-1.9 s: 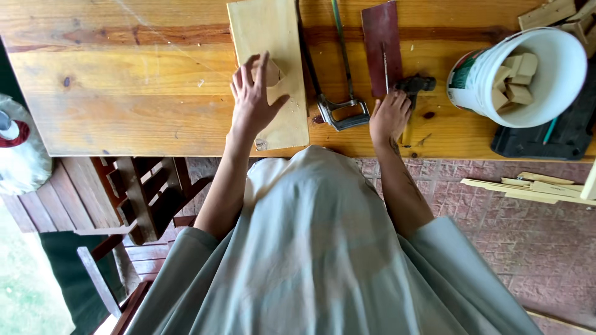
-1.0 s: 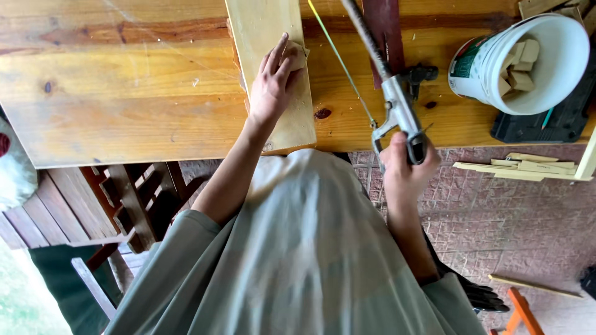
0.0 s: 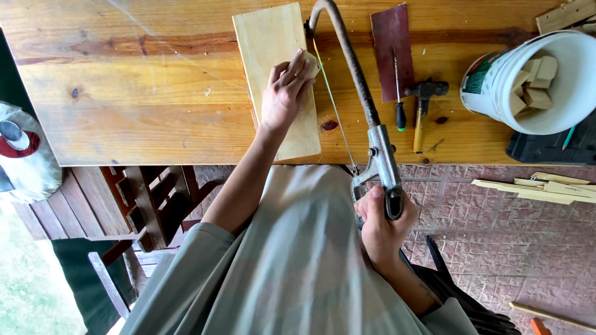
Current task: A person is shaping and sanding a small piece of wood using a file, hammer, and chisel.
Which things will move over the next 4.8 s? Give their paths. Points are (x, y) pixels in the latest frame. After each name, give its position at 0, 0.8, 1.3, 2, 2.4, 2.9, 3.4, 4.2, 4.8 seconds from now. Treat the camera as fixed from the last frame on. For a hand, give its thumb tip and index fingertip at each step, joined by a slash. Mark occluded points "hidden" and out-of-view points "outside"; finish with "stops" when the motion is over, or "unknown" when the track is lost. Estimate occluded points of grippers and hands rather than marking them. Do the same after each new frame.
metal hacksaw: (354, 107) (348, 112) (347, 110) (367, 105) (383, 91) (376, 98) (371, 73) stops
small rounded wood block: (307, 65) (305, 64) (307, 63) (301, 69) (294, 72) (294, 70) (292, 71) (293, 74) (293, 79)
left hand: (311, 78)/(309, 60) (310, 77)/(307, 60) (310, 77)/(308, 59) (304, 81)/(307, 66) (295, 89)/(297, 61) (299, 84)/(288, 53) (300, 84)/(286, 56) (304, 83)/(289, 63) (305, 87)/(293, 72)
right hand: (374, 187)/(371, 209) (368, 201)/(367, 224) (369, 196)/(365, 216) (431, 190)/(406, 204) (418, 160)/(405, 185) (377, 158)/(378, 169) (350, 142)/(363, 139) (342, 51)/(335, 41) (348, 66)/(346, 49)

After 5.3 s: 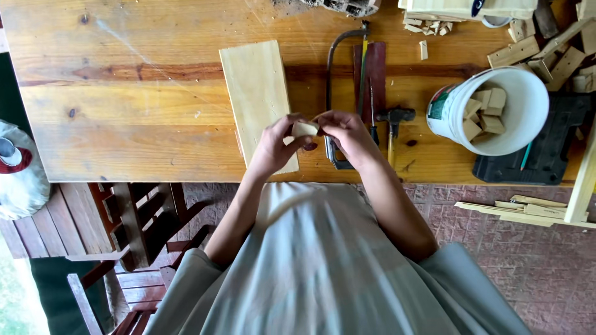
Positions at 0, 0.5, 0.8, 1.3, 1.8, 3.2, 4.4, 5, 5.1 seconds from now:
small rounded wood block: (304, 129) (277, 117) (277, 116) (279, 110) (282, 105) (279, 103) (268, 105) stops
yellow-handled hammer: (393, 133) (393, 133) (397, 131) (369, 126) (323, 118) (320, 116) (294, 111) (300, 114) (294, 114)
left hand: (314, 140)/(309, 119) (290, 123)/(273, 105) (287, 122)/(271, 100) (284, 117)/(280, 103) (285, 113)/(281, 99) (283, 111)/(280, 97) (265, 103)/(263, 94) stops
right hand: (319, 123)/(313, 121) (372, 152)/(387, 153) (389, 148)/(403, 144) (360, 139)/(369, 153) (319, 128)/(338, 130) (317, 138)/(331, 130) (301, 129)/(317, 120) (302, 131)/(318, 129) (300, 131)/(316, 122)

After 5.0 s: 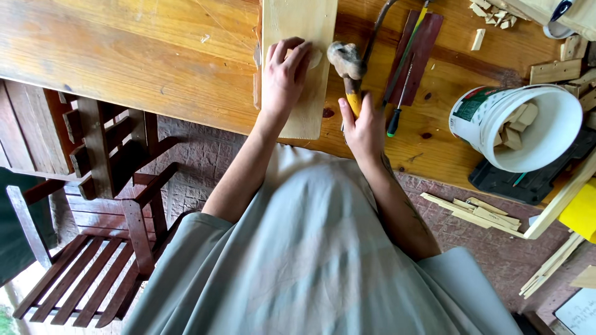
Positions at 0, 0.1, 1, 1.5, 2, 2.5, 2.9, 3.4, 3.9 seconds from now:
small rounded wood block: (312, 57) (311, 57) (313, 58) (312, 58) (318, 60) (320, 62) (305, 68) (307, 74) (307, 61)
yellow-handled hammer: (351, 82) (343, 79) (348, 80) (343, 77) (410, 85) (440, 112) stops
thin file with green and black handle: (401, 99) (401, 99) (401, 99) (401, 99) (401, 99) (401, 99) (403, 98) (417, 100) (374, 96)
left hand: (307, 54)/(309, 41) (307, 53)/(310, 41) (309, 54)/(309, 43) (309, 54)/(308, 45) (311, 56)/(315, 45) (334, 73)/(323, 40) (308, 70)/(309, 59) (312, 83)/(312, 60) (303, 61)/(304, 59)
right hand: (341, 101)/(357, 103) (338, 99)/(357, 93) (339, 99)/(358, 101) (338, 96)/(358, 92) (393, 102)/(410, 103) (422, 124)/(437, 124) (399, 110)/(415, 111) (416, 117)/(419, 118) (384, 120)/(397, 114)

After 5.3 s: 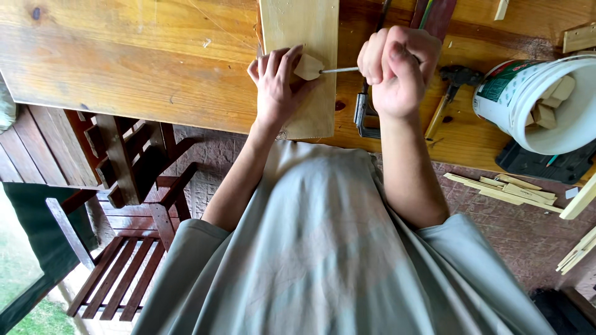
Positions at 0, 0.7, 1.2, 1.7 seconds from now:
small rounded wood block: (308, 67) (379, 72) (432, 135) (435, 154)
thin file with green and black handle: (356, 69) (434, 104) (485, 173) (488, 186)
left hand: (322, 79)/(300, 48) (380, 103)/(373, 54) (415, 165)/(424, 118) (417, 179)/(430, 128)
right hand: (389, 49)/(387, 73) (390, 96)/(398, 74) (443, 155)/(459, 133) (440, 176)/(462, 154)

